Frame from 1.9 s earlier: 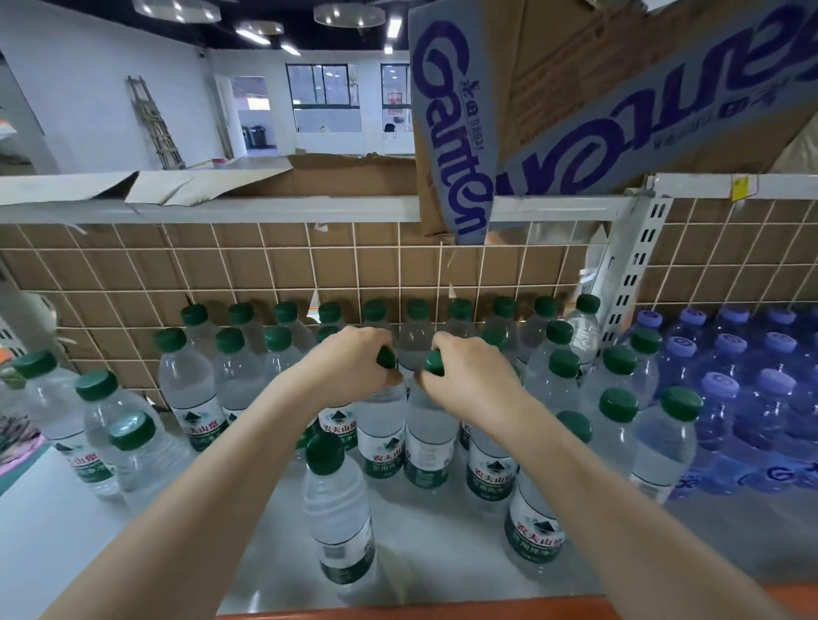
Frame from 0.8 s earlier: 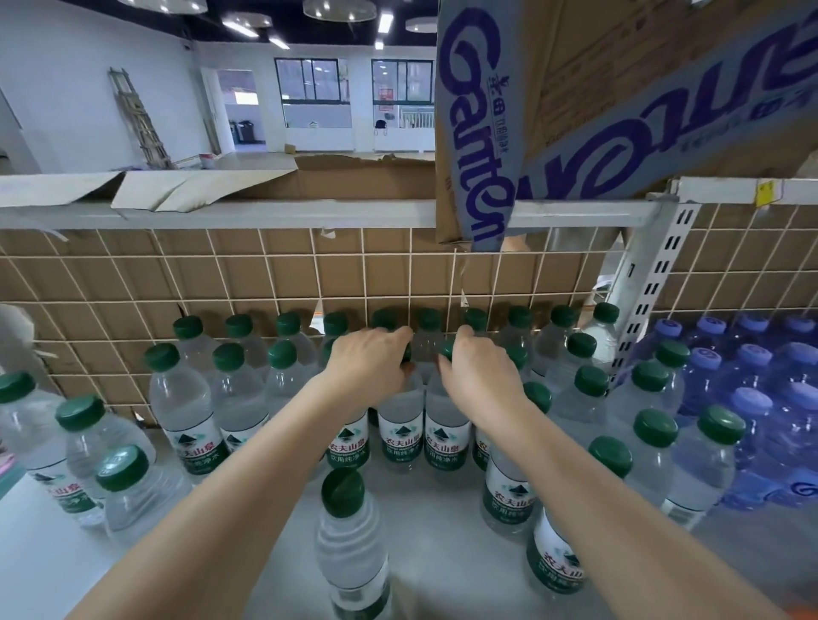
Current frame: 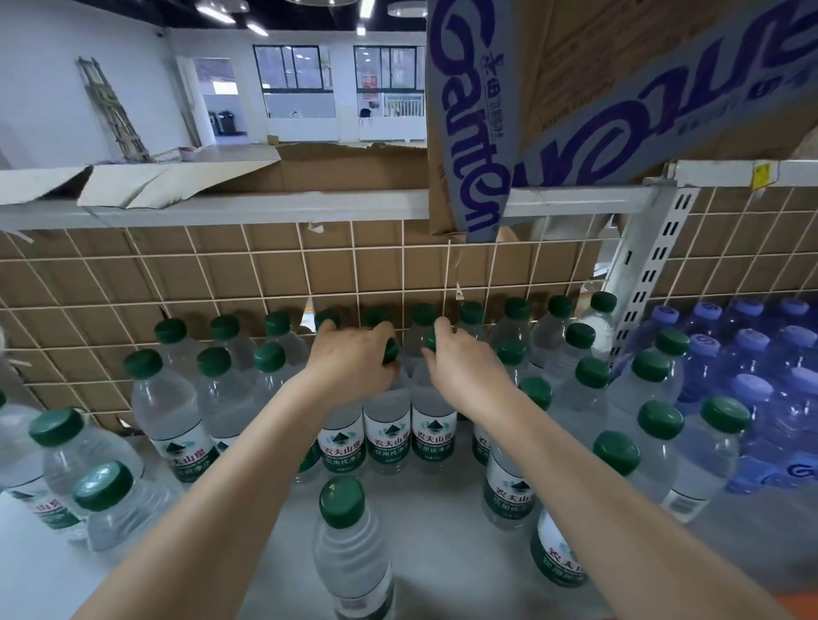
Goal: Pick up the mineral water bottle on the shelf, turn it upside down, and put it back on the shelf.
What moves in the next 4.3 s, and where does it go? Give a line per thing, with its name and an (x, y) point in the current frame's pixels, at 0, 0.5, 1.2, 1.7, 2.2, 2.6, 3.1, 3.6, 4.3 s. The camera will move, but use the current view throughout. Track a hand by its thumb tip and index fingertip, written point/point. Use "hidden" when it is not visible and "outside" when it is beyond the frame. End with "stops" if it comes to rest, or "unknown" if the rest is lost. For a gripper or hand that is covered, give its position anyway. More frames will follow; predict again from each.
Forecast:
green-capped water bottle: (387, 412) (385, 412) (405, 415) (405, 415) (405, 415) hidden hidden hidden hidden
green-capped water bottle: (638, 396) (638, 396) (638, 396) (638, 396) (638, 396) (638, 396) (644, 403) (614, 373) (625, 371)
green-capped water bottle: (569, 360) (569, 360) (569, 360) (558, 375) (544, 375) (547, 374) hidden hidden hidden
green-capped water bottle: (496, 405) (496, 405) (496, 390) (486, 381) (477, 393) (480, 394) hidden hidden hidden
left hand: (401, 352)/(392, 335) (402, 352)/(391, 327) (527, 356)/(513, 331) (512, 348)/(507, 340) (498, 351)/(497, 334) (530, 335)/(519, 317) (620, 389)/(614, 382) (623, 396)/(615, 380) (624, 397)/(609, 384)
right hand: (425, 343)/(436, 319) (427, 349)/(438, 331) (571, 323)/(582, 321) (543, 352)/(550, 343) (522, 354)/(531, 343) (547, 337)/(546, 320) (618, 383)/(627, 367) (573, 347)/(578, 338) (613, 319)/(633, 298)

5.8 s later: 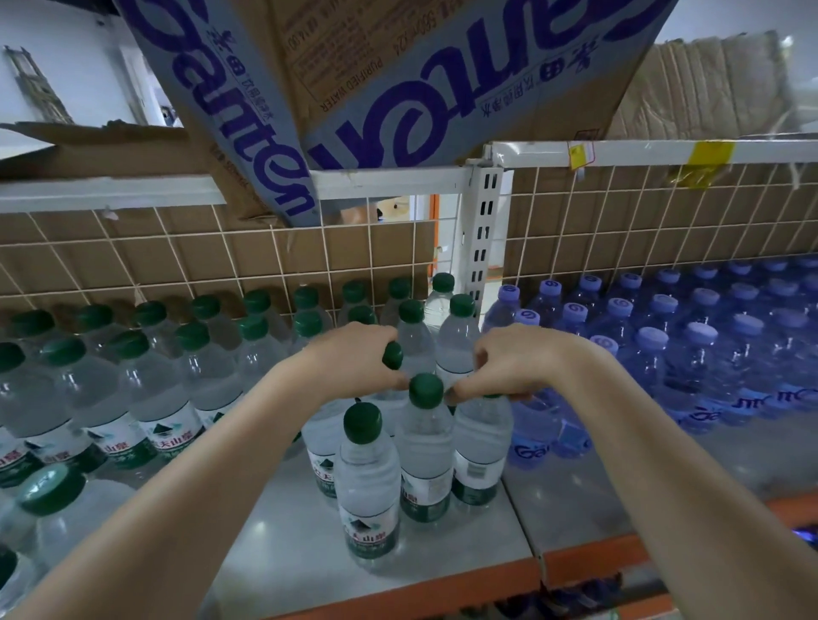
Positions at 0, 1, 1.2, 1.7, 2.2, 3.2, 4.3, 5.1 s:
green-capped water bottle: (368, 486) (368, 486) (368, 486) (345, 486) (250, 491) (276, 500) stops
green-capped water bottle: (426, 451) (426, 451) (426, 451) (410, 474) (289, 511) hidden hidden hidden
green-capped water bottle: (481, 447) (481, 447) (481, 447) (481, 447) (481, 447) (483, 448) (470, 400) (463, 388)
green-capped water bottle: (390, 412) (391, 405) (391, 405) (391, 405) (391, 405) (389, 417) (419, 407) (425, 410)
left hand: (417, 376)/(386, 363) (357, 384)/(332, 376) (384, 355)/(358, 352) (357, 448)/(323, 437) (232, 452)/(206, 448) (412, 371)/(404, 342) (436, 353)/(426, 347) (375, 329)/(365, 311)
right hand: (443, 397)/(490, 390) (376, 367)/(400, 353) (375, 390)/(420, 375) (381, 432)/(413, 416) (250, 463)/(281, 449) (453, 414)/(503, 395) (458, 328)/(477, 320) (390, 321)/(415, 332)

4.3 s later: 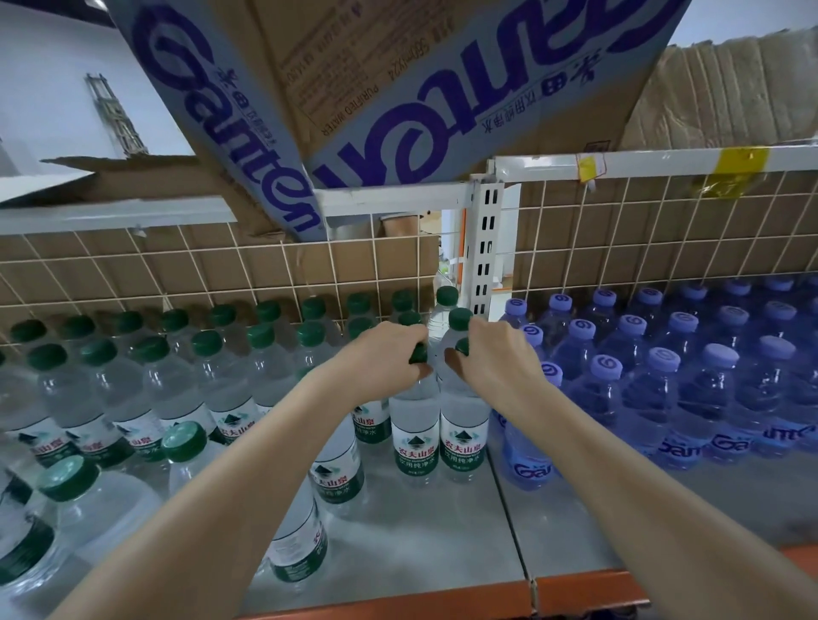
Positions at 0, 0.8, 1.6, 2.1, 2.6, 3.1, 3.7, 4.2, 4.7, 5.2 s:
green-capped water bottle: (211, 499) (211, 499) (211, 499) (211, 499) (211, 499) (211, 499) (211, 499) (195, 513) (228, 449) (217, 440)
green-capped water bottle: (335, 454) (335, 454) (346, 428) (358, 429) (357, 428) (352, 427) (357, 429) (353, 423) stops
green-capped water bottle: (294, 524) (294, 524) (294, 524) (294, 524) (294, 524) (294, 524) (294, 524) (278, 480) (289, 440) (280, 434)
green-capped water bottle: hidden hidden (274, 450) (281, 430) (307, 430) stops
left hand: (429, 367)/(419, 361) (363, 344)/(358, 324) (295, 395)/(276, 386) (284, 388)/(291, 370) (312, 370)/(299, 360) (304, 382)/(297, 364) (276, 378)/(282, 346) (126, 474)/(57, 490) (144, 419)/(161, 407) (172, 388)/(175, 384)
right hand: (454, 342)/(474, 335) (376, 336)/(400, 347) (319, 372)/(331, 356) (341, 372)/(355, 353) (336, 370)/(352, 351) (326, 371)/(342, 350) (339, 366)/(356, 340) (123, 456)/(189, 428) (193, 393)/(211, 383) (217, 373)/(235, 354)

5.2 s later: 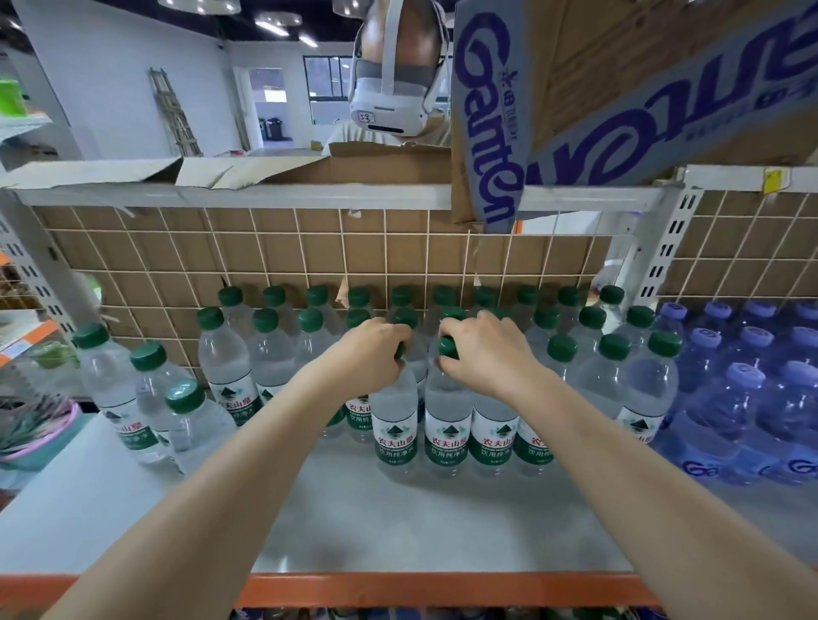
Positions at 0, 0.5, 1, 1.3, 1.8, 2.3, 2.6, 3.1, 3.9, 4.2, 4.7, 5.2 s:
green-capped water bottle: (394, 412) (401, 410) (402, 413) (436, 406) stops
green-capped water bottle: (164, 400) (164, 400) (164, 400) (164, 400) (162, 423) (210, 417) (268, 409) (292, 408) (290, 410) (287, 411) (275, 410) (286, 411)
green-capped water bottle: (204, 437) (204, 437) (204, 437) (204, 437) (195, 460) (265, 425) (330, 410) (344, 410) (347, 414) stops
green-capped water bottle: (447, 412) (447, 409) (448, 411) (491, 402) stops
left hand: (393, 356)/(400, 353) (403, 352)/(409, 347) (403, 360)/(407, 321) (323, 342)/(321, 328) (166, 365)/(150, 351) (229, 361)/(203, 356) (292, 356)/(264, 351) (312, 353)/(298, 342) (321, 349)/(296, 341) (320, 356)/(293, 341) (198, 325)/(186, 322) (111, 350)/(105, 326)
right hand: (435, 346)/(442, 331) (438, 345)/(445, 327) (436, 350)/(442, 320) (356, 345)/(360, 333) (152, 421)/(191, 378) (233, 375)/(264, 360) (303, 362)/(323, 345) (332, 352)/(340, 334) (324, 358)/(336, 345) (325, 359)/(336, 346) (283, 337)/(287, 334) (270, 344)/(288, 336)

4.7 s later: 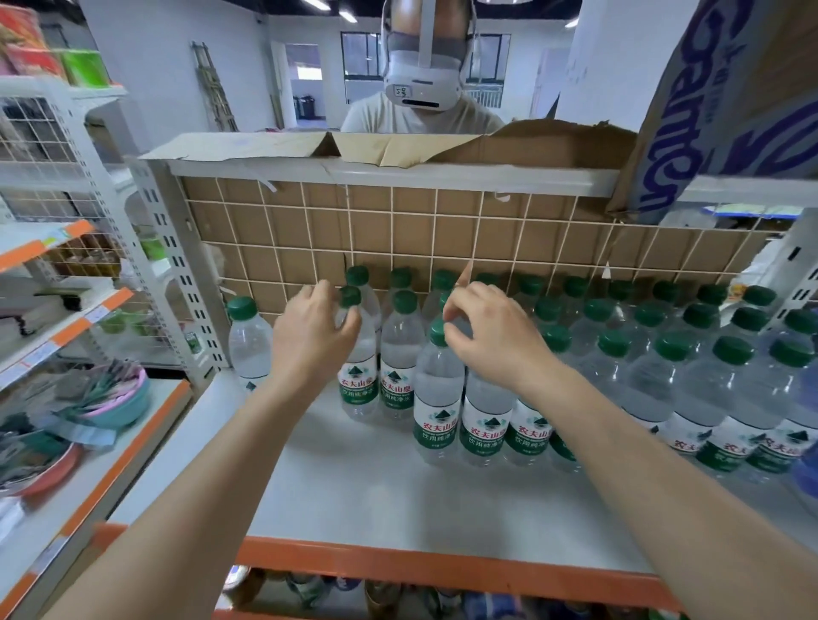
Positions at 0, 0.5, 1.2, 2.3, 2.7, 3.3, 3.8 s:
green-capped water bottle: (253, 352) (265, 380) (351, 390) (396, 389) (393, 390) (392, 389) (407, 408)
left hand: (355, 303)/(338, 300) (260, 322)/(251, 298) (357, 318)/(344, 309) (410, 326)/(389, 325) (410, 334)/(388, 330) (409, 325)/(381, 330) (421, 324)/(383, 316)
right hand: (446, 320)/(448, 318) (423, 327)/(434, 320) (418, 337)/(432, 329) (419, 336)/(425, 323) (416, 345)/(425, 331) (418, 355)/(425, 330) (451, 368)/(444, 326)

